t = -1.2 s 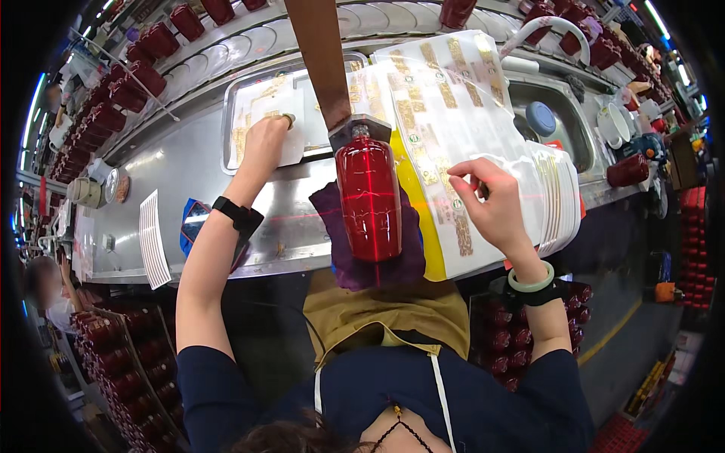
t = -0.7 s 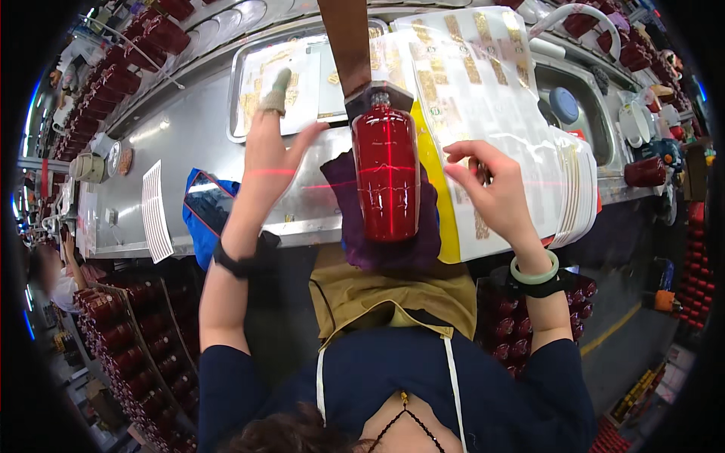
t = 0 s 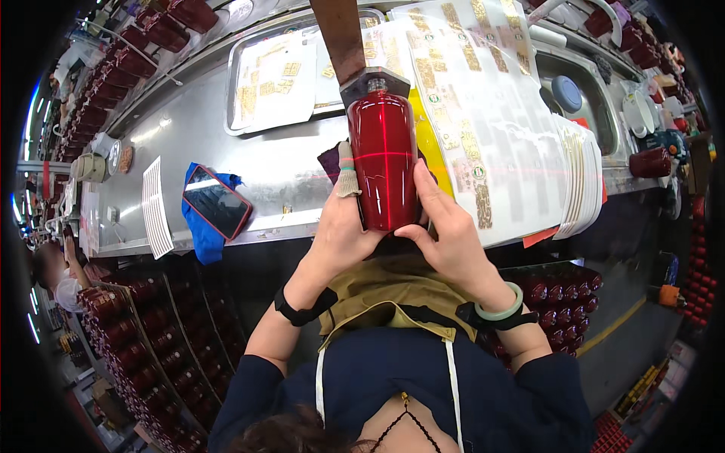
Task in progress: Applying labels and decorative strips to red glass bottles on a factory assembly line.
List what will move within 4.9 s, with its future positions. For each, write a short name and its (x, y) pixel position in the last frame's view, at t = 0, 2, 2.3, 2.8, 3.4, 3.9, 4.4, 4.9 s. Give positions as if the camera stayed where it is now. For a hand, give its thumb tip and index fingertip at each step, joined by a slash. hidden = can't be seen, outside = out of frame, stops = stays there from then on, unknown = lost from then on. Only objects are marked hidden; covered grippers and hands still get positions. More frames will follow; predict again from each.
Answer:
thin gold decorative strip: hidden (518, 184) (462, 201) (391, 229) (400, 220) stops
small green squeegee: hidden (557, 212) (509, 217) (446, 232) (452, 226) stops
left hand: (390, 219)/(362, 153) (397, 219)/(351, 163) (393, 216)/(349, 160) (376, 234)/(350, 168) (383, 220)/(350, 170) (380, 218)/(350, 170) unknown
right hand: (400, 232)/(416, 165) (530, 196)/(533, 197) (477, 206)/(480, 206) (405, 233)/(412, 230) (414, 217)/(424, 219) stops

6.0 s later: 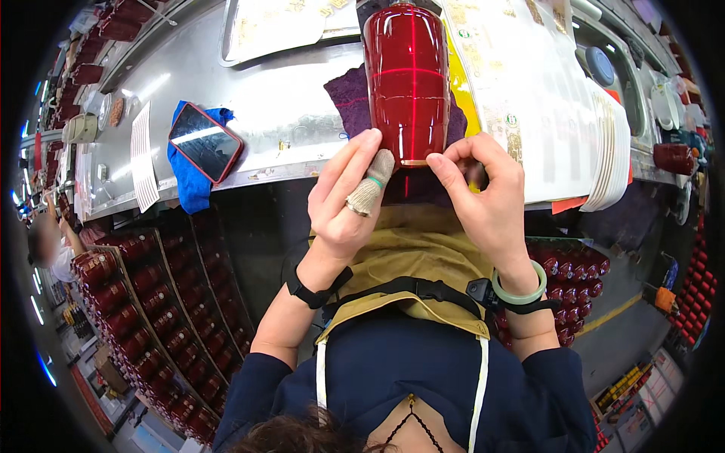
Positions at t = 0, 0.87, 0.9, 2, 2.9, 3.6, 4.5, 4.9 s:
small green squeegee: (480, 178) (499, 171) (499, 171) (499, 185) (496, 179) (492, 171) stops
left hand: (389, 163)/(389, 149) (394, 164)/(393, 154) (395, 164)/(393, 152) (401, 163)/(378, 113) (388, 156)/(367, 104) (421, 173)/(369, 93) (399, 156)/(364, 100) (404, 158)/(365, 99)
right hand: (433, 160)/(449, 163) (456, 162)/(465, 163) (455, 161)/(465, 163) (452, 176)/(460, 178) (452, 170)/(460, 172) (444, 164)/(454, 166) stops

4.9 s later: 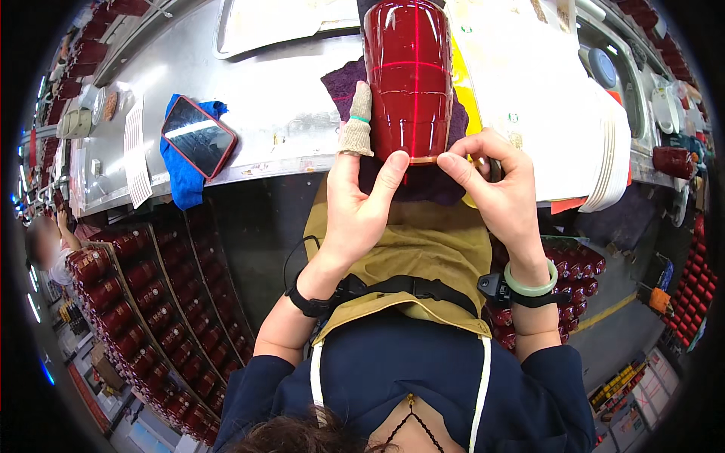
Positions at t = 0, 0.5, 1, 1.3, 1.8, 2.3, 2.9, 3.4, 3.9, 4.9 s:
small green squeegee: (493, 170) (491, 167) (489, 164) (486, 165) (502, 168) (501, 166) (510, 172) (508, 168) (503, 172) (502, 173)
left hand: (403, 154)/(364, 92) (405, 153)/(365, 88) (384, 173)/(375, 140) (394, 160)/(396, 151) (390, 161)/(392, 149) (383, 154)/(377, 138) (384, 159)/(386, 151) (390, 161)/(390, 146) (392, 155)/(386, 139) (390, 158)/(383, 140)
right hand: (443, 161)/(451, 160) (440, 158)/(452, 162) (437, 159)/(453, 164) (437, 159)/(451, 162) (455, 161)/(463, 164) (452, 157)/(458, 159) (462, 164)/(469, 163) (457, 158)/(466, 160) (454, 164)/(463, 166) (454, 165)/(465, 167)

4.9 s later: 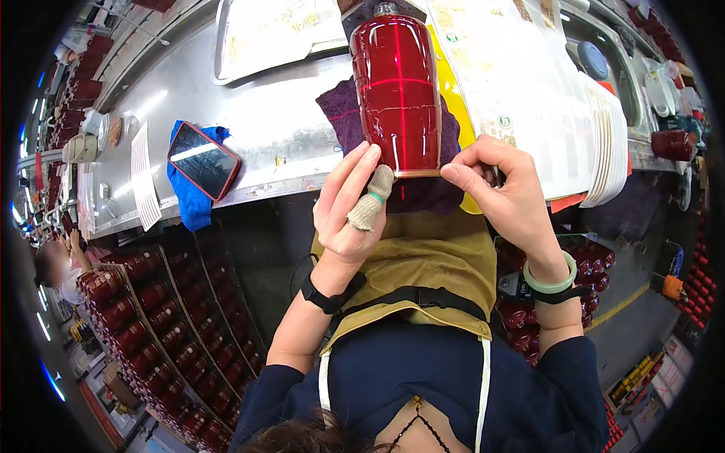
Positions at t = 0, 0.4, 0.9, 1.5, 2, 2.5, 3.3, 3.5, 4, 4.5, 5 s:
thin gold decorative strip: (417, 173) (421, 172) (428, 170) (423, 171) (429, 169) (421, 170) (432, 173) (430, 169) (438, 167) (427, 170) (429, 169)
small green squeegee: (495, 177) (499, 175) (494, 174) (499, 175) (493, 170) (498, 175) (521, 181) (517, 176) (510, 173) stops
left hand: (385, 171)/(376, 155) (387, 172)/(382, 158) (406, 168)/(401, 154) (387, 175)/(385, 157) (401, 171)/(404, 161) (396, 168)/(386, 142) (382, 172)/(379, 157) (384, 172)/(379, 156) (408, 172)/(408, 167) (387, 172)/(381, 156) (395, 174)/(395, 158)
right hand: (447, 174)/(459, 174) (450, 171)/(461, 171) (446, 170)/(455, 171) (451, 171)/(463, 173) (447, 165)/(457, 166) (451, 171)/(458, 172) (480, 175)/(491, 179) (473, 167)/(484, 170) (466, 164)/(477, 167) (461, 169)/(473, 171) (460, 167)/(471, 170)

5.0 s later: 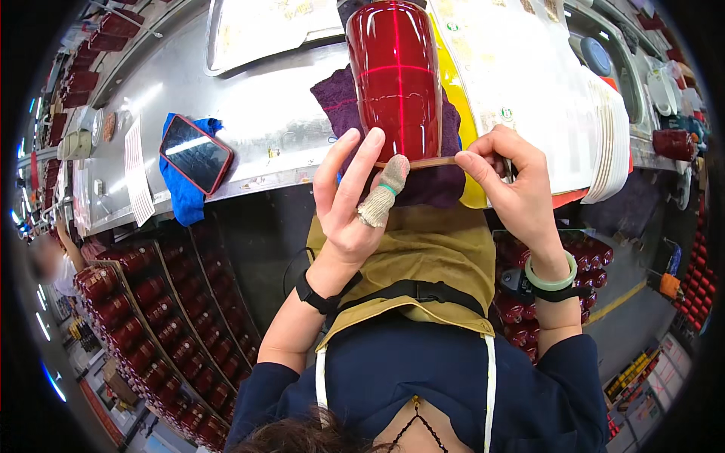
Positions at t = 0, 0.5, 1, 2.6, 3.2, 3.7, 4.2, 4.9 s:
thin gold decorative strip: (428, 162) (418, 162) (426, 162) (414, 164) (422, 162) (407, 165) (415, 165) (413, 161)
small green squeegee: (506, 169) (497, 169) (499, 167) (486, 168) (488, 162) (468, 164) (470, 162) (467, 170)
left hand: (393, 167)/(393, 150) (383, 162)/(372, 143) (398, 166)/(398, 152) (386, 165)/(380, 148) (398, 161)/(392, 148) (382, 163)/(373, 142) (398, 171)/(399, 152) (392, 182)/(393, 138)
right hand: (460, 161)/(472, 163) (448, 160)/(460, 163) (449, 159)/(460, 159) (437, 159)/(449, 160) (447, 146)/(459, 151) (416, 155)/(440, 159) (434, 144)/(436, 149) (468, 146)/(464, 137)

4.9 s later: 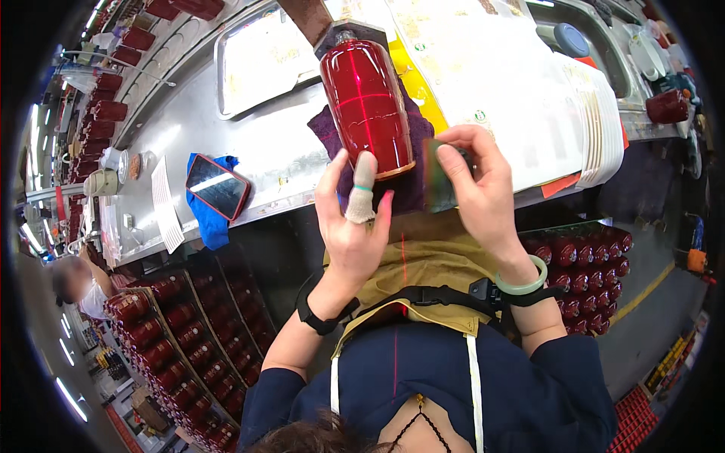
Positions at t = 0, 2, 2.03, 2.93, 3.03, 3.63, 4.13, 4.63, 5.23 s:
red glass bottle: (366, 106) (362, 102) (362, 103) (366, 110) (368, 112) (380, 121) (379, 117) (379, 113) (367, 113)
thin gold decorative strip: (395, 173) (387, 175) (384, 175) (386, 178) (387, 178) (394, 193) (394, 190) (393, 187) (386, 183)
small green squeegee: (442, 173) (418, 189) (417, 190) (474, 142) (488, 121) hidden hidden hidden hidden
gold character label decal: hidden hidden hidden hidden hidden hidden hidden outside (372, 81)
left hand: (383, 194)/(371, 156) (365, 174)/(362, 144) (367, 172)/(368, 142) (376, 174)/(338, 129) (382, 176)/(340, 127) (385, 176)/(348, 133) unknown
right hand: (439, 152)/(435, 144) (412, 164)/(414, 156) (413, 164)/(415, 156) (473, 116)/(466, 113) (487, 93)/(478, 91) (374, 15)/(365, 16) (353, 11)/(354, 0) outside (377, 57)/(357, 31)

